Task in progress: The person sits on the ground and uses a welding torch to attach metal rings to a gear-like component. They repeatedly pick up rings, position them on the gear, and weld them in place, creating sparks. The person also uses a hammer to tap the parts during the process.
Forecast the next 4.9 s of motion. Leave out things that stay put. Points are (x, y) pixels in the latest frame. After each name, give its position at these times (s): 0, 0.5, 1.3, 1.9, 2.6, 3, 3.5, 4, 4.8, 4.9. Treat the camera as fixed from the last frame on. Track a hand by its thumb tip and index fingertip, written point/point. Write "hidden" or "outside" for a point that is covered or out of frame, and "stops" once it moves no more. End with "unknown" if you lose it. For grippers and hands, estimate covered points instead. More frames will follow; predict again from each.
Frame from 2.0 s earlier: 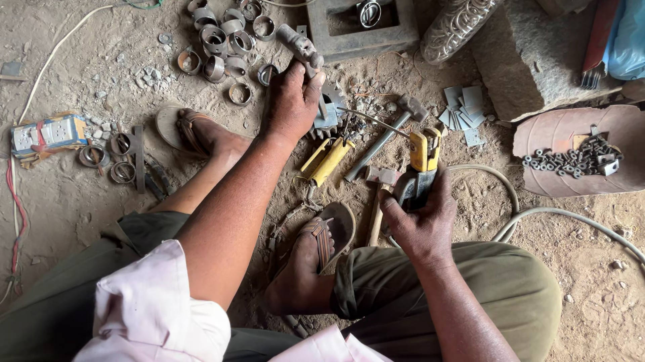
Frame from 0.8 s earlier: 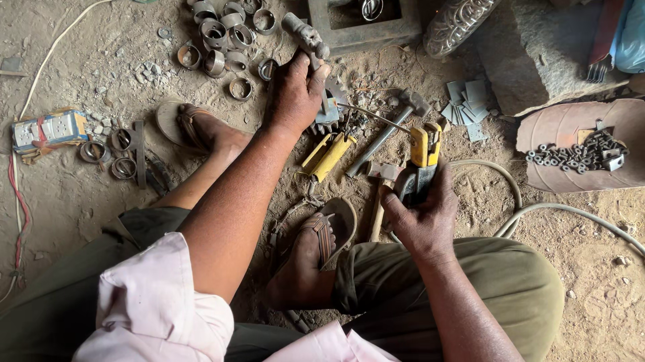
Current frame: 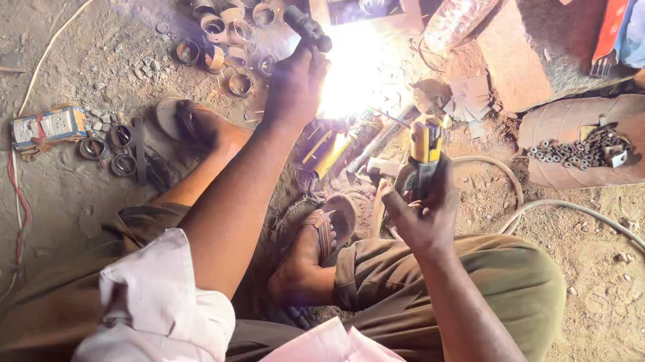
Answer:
yellow and black welding electrode holder: (423, 161) (385, 223) (336, 216) (335, 215) (333, 217) (344, 225) (345, 221) (345, 221) (408, 149) (400, 148)
ball-peen hammer with metal handle: (310, 44) (309, 44) (294, 50) (297, 50) (300, 48) (301, 48) (303, 47) (305, 50) (268, 93) (266, 96)
left hand: (327, 62)/(324, 42) (327, 61)/(325, 48) (324, 62)/(319, 48) (326, 62)/(322, 47) (328, 59)/(323, 44) (326, 59)/(318, 42) (326, 54)/(323, 48) (331, 61)/(327, 43) (299, 98)/(297, 97) (297, 99)/(293, 102)
right hand: (390, 188)/(420, 157) (368, 237)/(387, 198) (335, 238)/(334, 193) (339, 235)/(336, 192) (335, 240)/(334, 194) (341, 246)/(345, 203) (345, 244)/(346, 199) (345, 245)/(345, 199) (376, 180)/(412, 128) (369, 176)/(406, 123)

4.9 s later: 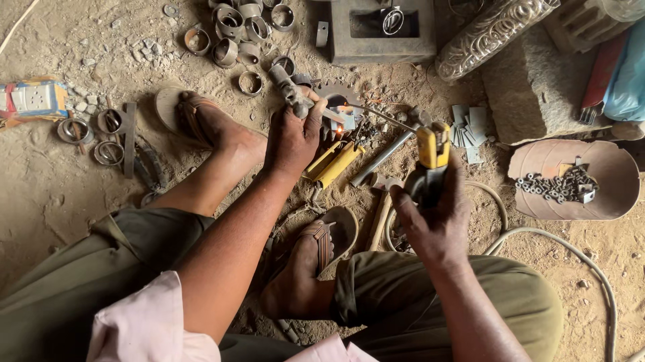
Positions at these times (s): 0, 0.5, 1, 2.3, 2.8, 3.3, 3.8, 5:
yellow and black welding electrode holder: (431, 167) (420, 167) (417, 168) (495, 180) (429, 168) (399, 153) (416, 166) hidden
ball-peen hammer with metal handle: (298, 98) (297, 99) (296, 96) (243, 71) (275, 144) (293, 187) (306, 216) (306, 216)
metal ring with cross pin: (111, 121) (111, 121) (111, 121) (111, 121) (111, 121) (111, 121) (111, 121) (176, 97)
metal ring with flat plate: (344, 119) (344, 119) (344, 119) (297, 75) (323, 73) (343, 72) (359, 71) (359, 71)
left hand: (322, 103)/(316, 106) (323, 102)/(317, 105) (321, 103)/(316, 99) (278, 63)/(273, 64) (321, 171)/(315, 164) (398, 232)/(391, 223) (289, 143)/(280, 148) (193, 102)/(170, 74)
right hand: (397, 191)/(438, 144) (385, 192)/(426, 144) (386, 193)/(423, 147) (455, 182)/(498, 168) (431, 191)/(435, 182) (392, 179)/(403, 169) (420, 189)/(429, 173) (407, 179)/(435, 158)

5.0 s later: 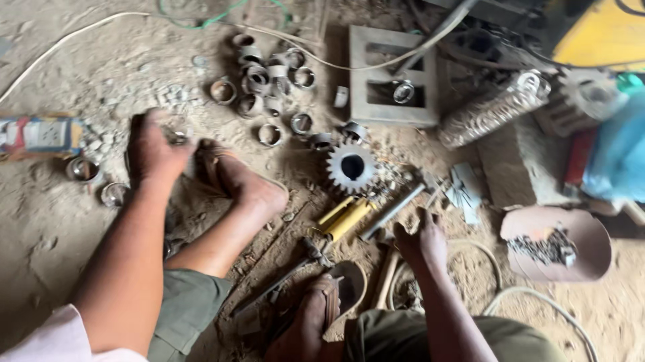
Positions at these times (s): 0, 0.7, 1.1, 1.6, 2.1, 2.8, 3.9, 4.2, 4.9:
yellow and black welding electrode holder: hidden (424, 256) (424, 256) (424, 256) (424, 256) (409, 244) (494, 248) (489, 244) (485, 242)
metal ring with cross pin: (177, 138) (363, 176) (364, 171) (358, 170) (356, 171) (356, 168) stops
left hand: (191, 141)/(172, 114) (346, 190)/(357, 161) (335, 181)/(338, 163) (337, 180)/(336, 173) (335, 179)/(334, 174) (349, 182)/(341, 155) (340, 172)/(331, 153) (342, 171)/(331, 152) (351, 168)/(343, 161)
right hand: (394, 227)/(420, 208) (381, 205)/(391, 190) (371, 184)/(371, 180) (368, 176)/(368, 174) (366, 176)/(367, 174) (407, 267)/(417, 246) (448, 265)/(474, 245) (443, 262)/(469, 236) (439, 258)/(463, 238)

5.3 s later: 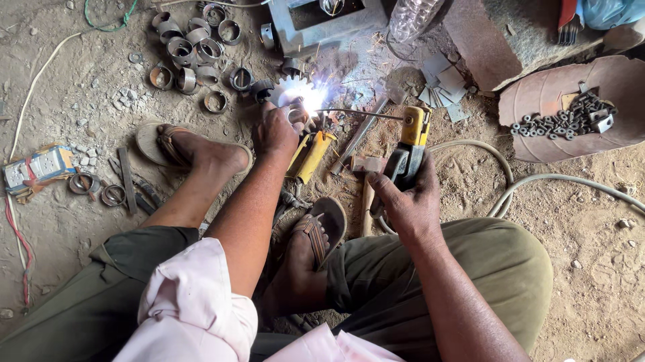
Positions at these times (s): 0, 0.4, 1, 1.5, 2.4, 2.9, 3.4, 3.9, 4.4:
yellow and black welding electrode holder: (410, 148) (424, 146) (407, 160) (263, 241) (228, 240) (228, 238) (233, 233) (230, 230) (349, 176)
left hand: (300, 129)/(290, 111) (298, 126)/(287, 111) (297, 125)/(284, 113) (175, 159)/(160, 159) (182, 164)/(172, 163) stops
right hand: (373, 174)/(397, 159) (385, 170)/(408, 158) (377, 184)/(401, 163) (294, 252)/(285, 204) (273, 244)/(256, 202) (277, 241)/(254, 202) (281, 239)/(259, 197) (273, 233)/(260, 192) (354, 177)/(377, 163)

